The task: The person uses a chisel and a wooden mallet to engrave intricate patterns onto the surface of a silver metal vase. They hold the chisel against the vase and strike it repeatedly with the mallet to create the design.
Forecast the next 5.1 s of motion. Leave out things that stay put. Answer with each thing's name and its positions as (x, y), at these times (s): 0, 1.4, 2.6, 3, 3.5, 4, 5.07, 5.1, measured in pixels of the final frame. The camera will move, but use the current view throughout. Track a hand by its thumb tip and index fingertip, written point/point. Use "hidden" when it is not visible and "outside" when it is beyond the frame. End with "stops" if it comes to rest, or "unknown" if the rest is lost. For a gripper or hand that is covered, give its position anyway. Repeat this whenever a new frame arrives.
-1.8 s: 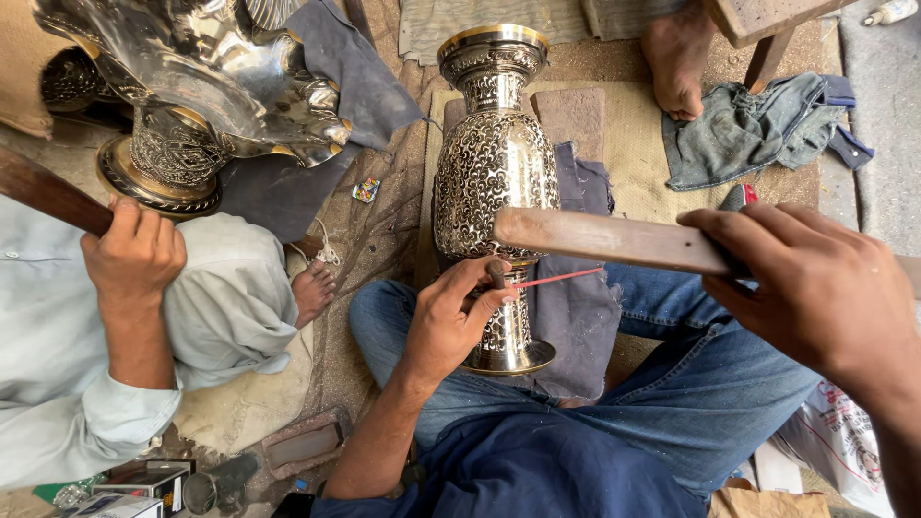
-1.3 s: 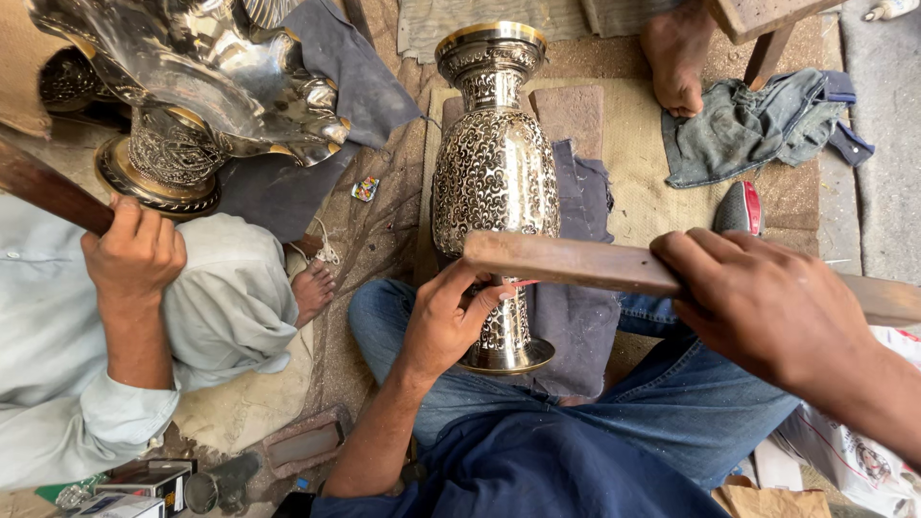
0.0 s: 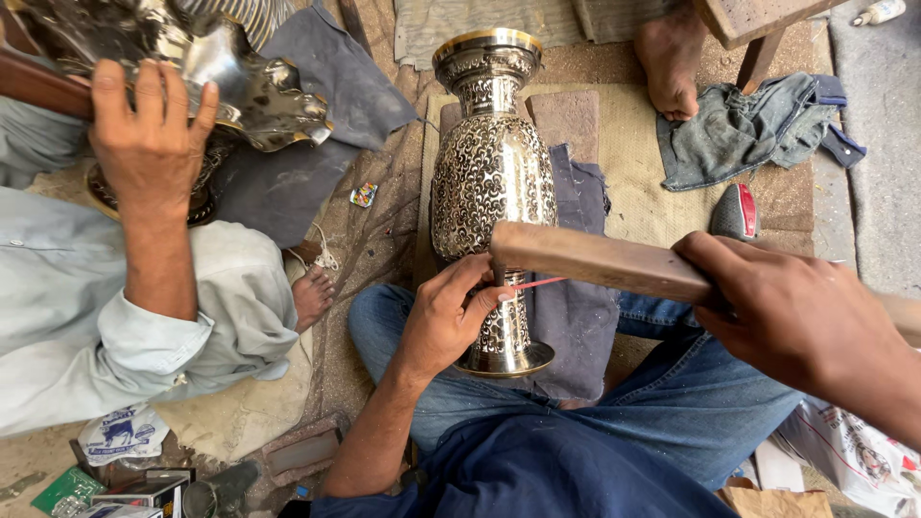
long wooden mallet stick: (691, 279) (709, 311) (708, 310) (704, 305) (708, 288) (649, 292) (713, 272) (717, 272)
small metal chisel: (498, 278) (485, 322) hidden hidden hidden hidden (506, 293) (514, 294)
left hand: (510, 291)/(501, 260) (511, 314)/(502, 304) (516, 302)/(508, 281) (520, 305)/(509, 281) (525, 302)/(510, 289) (519, 301)/(506, 286) (522, 306)/(512, 269) (526, 310)/(521, 275)
right hand: (705, 311)/(700, 260) (602, 324)/(616, 291) (707, 339)/(702, 286) (711, 325)/(711, 279) (704, 304)/(708, 272) (678, 318)/(669, 279) (701, 324)/(732, 292) (698, 323)/(732, 292)

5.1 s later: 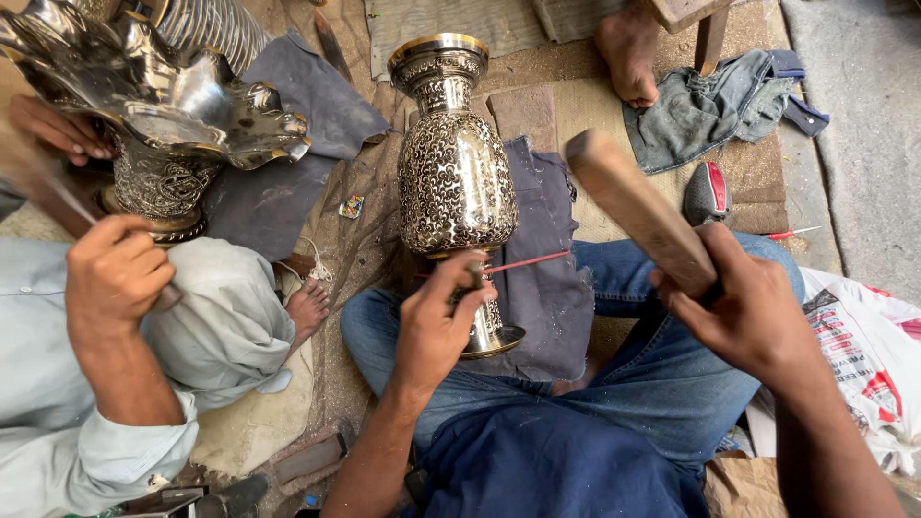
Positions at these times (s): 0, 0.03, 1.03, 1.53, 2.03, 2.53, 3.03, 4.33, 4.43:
long wooden mallet stick: (669, 242) (672, 241) (663, 293) (641, 284) (614, 265) (643, 277) (638, 281) (634, 280) (630, 271)
small metal chisel: (472, 279) (481, 280) (489, 282) (492, 279) (497, 275) (497, 285) (503, 282) stops
left hand: (488, 290)/(476, 256) (494, 294)/(486, 261) (498, 292)/(489, 265) (499, 292)/(491, 263) (500, 293)/(494, 264) (505, 295)/(495, 274) (506, 299)/(498, 268) stops
right hand: (663, 293)/(689, 259) (660, 292)/(689, 259) (653, 316)/(671, 274) (637, 311)/(650, 274) (621, 297)/(638, 267) (636, 304)/(639, 267) (631, 305)/(644, 275) (632, 312)/(639, 276) (628, 314)/(638, 280)

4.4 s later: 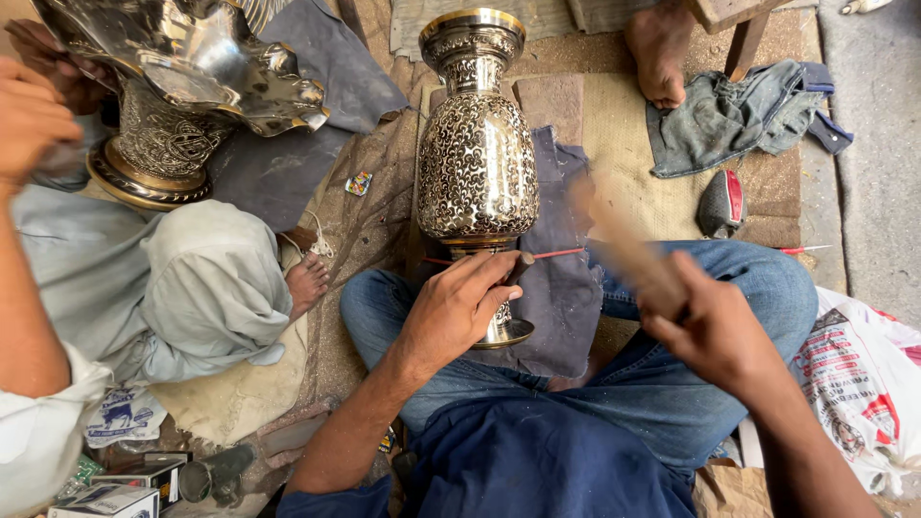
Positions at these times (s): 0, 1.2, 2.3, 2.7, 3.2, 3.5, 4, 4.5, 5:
long wooden mallet stick: (645, 270) (625, 238) (650, 270) (716, 285) (692, 281) (655, 303) (695, 293) (655, 329) (670, 323)
small metal chisel: (518, 268) (522, 267) (514, 252) (516, 281) (519, 278) (520, 276) (525, 277) (527, 279) (528, 284)
right hand: (639, 313)/(652, 280) (616, 291)/(622, 265) (639, 319)/(660, 292) (643, 329)/(651, 296) (651, 336)/(668, 300) (658, 351)/(665, 304) (669, 355)/(682, 316) (663, 362)/(676, 322) (674, 373)/(684, 335)

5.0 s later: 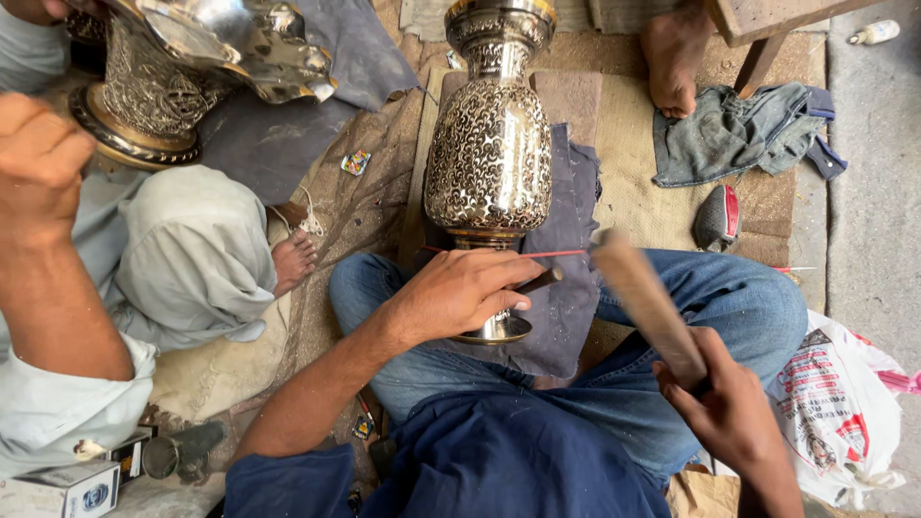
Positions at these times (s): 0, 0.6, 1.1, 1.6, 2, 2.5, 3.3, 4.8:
long wooden mallet stick: (665, 334) (671, 339) (683, 353) (668, 342) (689, 344) (653, 361) (653, 372) (706, 273)
small metal chisel: (538, 282) (541, 289) (524, 294) (526, 290) (525, 292) (524, 297) (521, 309) (477, 265)
left hand: (526, 303)/(539, 268) (524, 310)/(541, 281) (513, 319)/(533, 286) (511, 315)/(532, 285) (512, 316)/(531, 288) (510, 314)/(529, 286) (505, 317)/(534, 299) (488, 285)/(487, 252)
right hand: (663, 383)/(677, 347) (642, 380)/(667, 354) (673, 374)/(702, 345) (645, 375)/(663, 353) (648, 381)/(676, 366) (655, 390)/(681, 362) (662, 395)/(686, 366) (664, 311)/(693, 300)

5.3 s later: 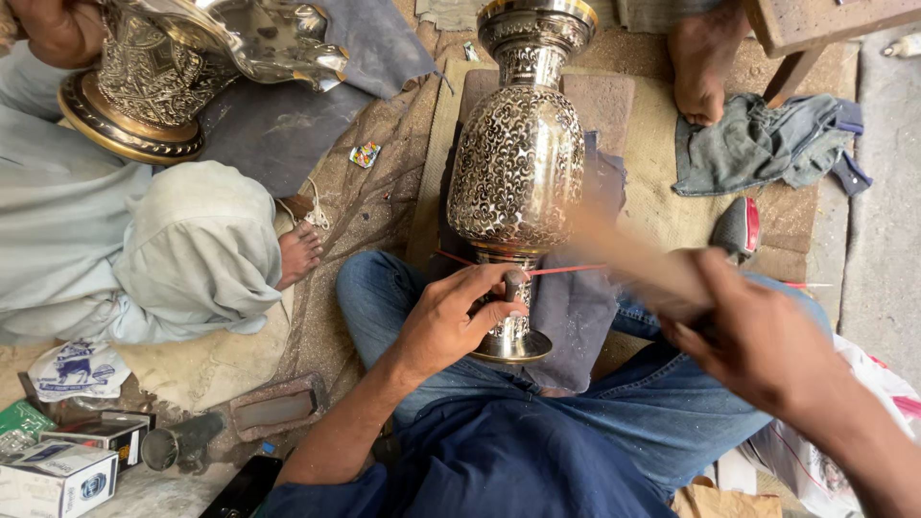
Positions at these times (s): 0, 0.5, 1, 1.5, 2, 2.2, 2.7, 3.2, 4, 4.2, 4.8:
long wooden mallet stick: (676, 285) (694, 307) (680, 311) (681, 315) (688, 316) (719, 319) (698, 260) (691, 284) (655, 281) (652, 288) (682, 276)
small metal chisel: (512, 286) (512, 293) (515, 289) (519, 289) (521, 290) (521, 290) (513, 273) (516, 278) (516, 274) (517, 275) (525, 269)
left hand: (520, 310)/(517, 270) (521, 312)/(517, 279) (519, 316)/(521, 274) (523, 311)/(524, 275) (523, 312)/(525, 278) (525, 311)/(526, 274) (519, 292)/(520, 259) stops
right hand: (661, 324)/(671, 290) (688, 334)/(693, 285) (697, 350)/(704, 299) (706, 358)/(720, 313) (716, 358)/(726, 315) (718, 346)/(729, 305) (708, 315)/(727, 269) (681, 323)/(691, 279) (685, 321)/(698, 282) (692, 316)/(700, 286) (697, 322)/(711, 282)

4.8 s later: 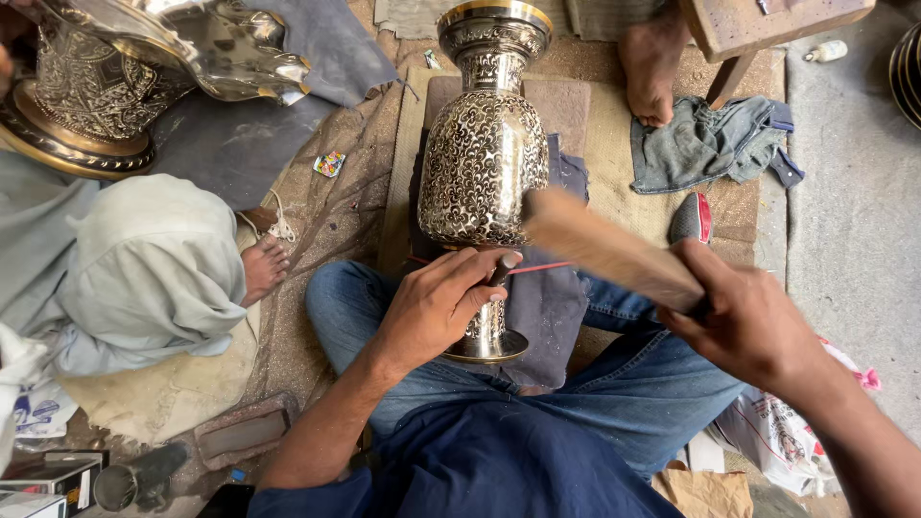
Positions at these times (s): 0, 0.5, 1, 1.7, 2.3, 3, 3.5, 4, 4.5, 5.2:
long wooden mallet stick: (648, 270) (679, 291) (654, 275) (619, 229) (602, 223) (604, 222) (628, 233) (613, 226) (595, 266) (656, 250)
small metal chisel: (502, 269) (501, 277) (496, 282) (442, 290) (454, 285) (454, 283) (456, 286) (452, 293) (445, 323) (472, 299)
left hand: (500, 293)/(504, 261) (506, 292)/(499, 265) (507, 292)/(500, 266) (470, 291)/(448, 286) (478, 292)/(460, 276) (473, 289)/(460, 284) (474, 292)/(463, 278) (473, 294)/(461, 285) (473, 300)/(454, 288) (490, 295)/(475, 288)
right hand: (664, 313)/(674, 275) (674, 318)/(685, 283) (650, 305)/(657, 260) (635, 273)/(647, 216) (637, 235)/(629, 193) (646, 240)/(641, 205) (633, 246)/(644, 220) (633, 246)/(643, 215) (614, 277)/(606, 237) (676, 272)/(679, 218)

